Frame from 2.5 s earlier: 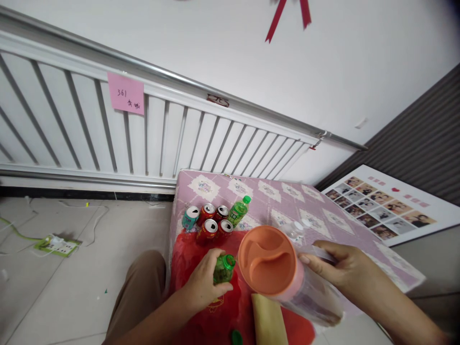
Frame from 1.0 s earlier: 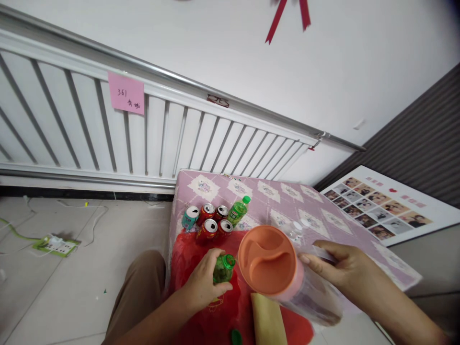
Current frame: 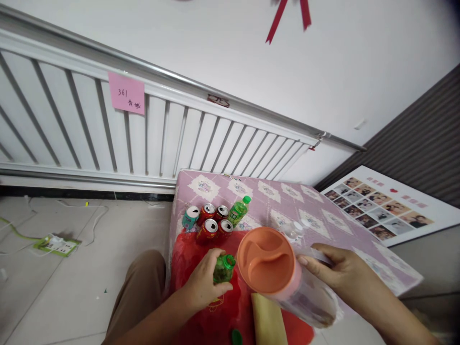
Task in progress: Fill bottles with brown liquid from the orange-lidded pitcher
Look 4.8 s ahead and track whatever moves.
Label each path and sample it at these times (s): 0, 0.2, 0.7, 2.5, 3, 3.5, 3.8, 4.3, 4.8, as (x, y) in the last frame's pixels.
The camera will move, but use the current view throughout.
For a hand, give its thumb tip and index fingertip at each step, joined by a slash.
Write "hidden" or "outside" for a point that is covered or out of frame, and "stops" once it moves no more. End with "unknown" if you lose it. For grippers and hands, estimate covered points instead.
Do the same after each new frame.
clear pitcher with orange lid: (287, 279) (276, 278) hidden (274, 260) stops
green bottle cap: (236, 336) (236, 336) (236, 336) hidden hidden (254, 286) (241, 262) (226, 262) (225, 262)
left hand: (226, 287)/(225, 253) (226, 287)/(225, 254) (223, 286)/(224, 254) (215, 290)/(215, 252) (217, 289)/(215, 253) (216, 286)/(218, 255) (216, 286)/(217, 256) (217, 285)/(220, 256) (219, 281)/(221, 255)
right hand: (296, 255)/(316, 274) (292, 256)/(306, 275) unknown

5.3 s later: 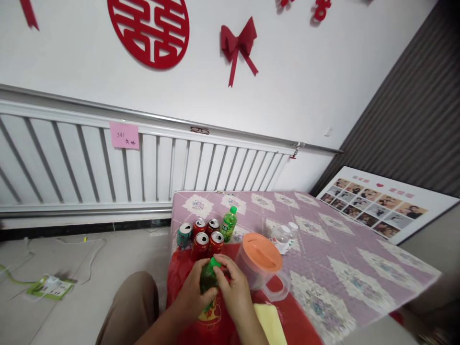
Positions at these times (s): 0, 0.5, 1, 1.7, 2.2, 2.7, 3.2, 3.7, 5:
right hand: (216, 267)/(213, 258) (212, 268)/(209, 254) (217, 269)/(214, 257) (218, 266)/(217, 251) (228, 264)/(221, 257) (209, 268)/(213, 260) (225, 271)/(219, 265) (235, 268)/(222, 264) (213, 268)/(211, 256)

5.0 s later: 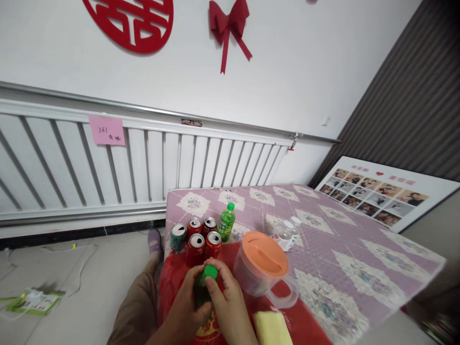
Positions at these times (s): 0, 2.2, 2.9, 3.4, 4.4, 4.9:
rolled yellow towel: (272, 329) (253, 312) (212, 284) (216, 314) (213, 317) (211, 318)
right hand: (209, 277)/(206, 262) (257, 314)/(256, 281) (221, 290)/(211, 275) (220, 324)/(218, 315) unknown

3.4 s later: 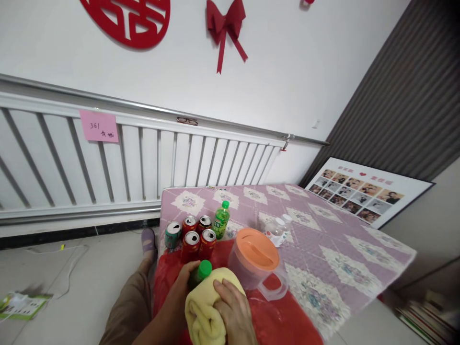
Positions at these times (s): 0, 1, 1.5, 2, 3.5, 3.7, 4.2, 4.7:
green plastic bottle without label: (197, 280) (200, 282) (200, 286) (200, 289) (201, 291) (201, 290) stops
rolled yellow towel: (211, 307) (207, 310) (206, 311) hidden (237, 305) (237, 292) (223, 306) (233, 301)

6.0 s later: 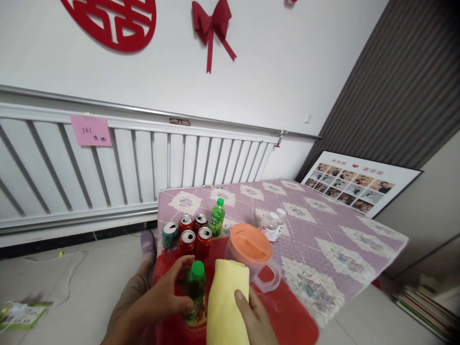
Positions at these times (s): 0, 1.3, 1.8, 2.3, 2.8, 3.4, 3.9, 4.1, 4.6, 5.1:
rolled yellow towel: (228, 302) (227, 307) (225, 307) (220, 311) (225, 299) (225, 303) (220, 308) (221, 300) (221, 311) (216, 309)
left hand: (189, 303)/(195, 259) (192, 303)/(193, 265) (190, 306)/(195, 260) (190, 300)/(194, 271) (191, 307)/(191, 271) (193, 304)/(190, 261) (185, 301)/(194, 263) (189, 301)/(188, 260) (186, 301)/(194, 262) (189, 298)/(192, 269)
right hand: (237, 286)/(230, 275) (238, 294)/(231, 283) (235, 295)/(227, 285) (226, 301)/(221, 287) (237, 284)/(232, 276) (236, 288)/(231, 273) (231, 297)/(225, 286) (231, 283)/(226, 270) (228, 297)/(227, 285) (221, 295)/(220, 283)

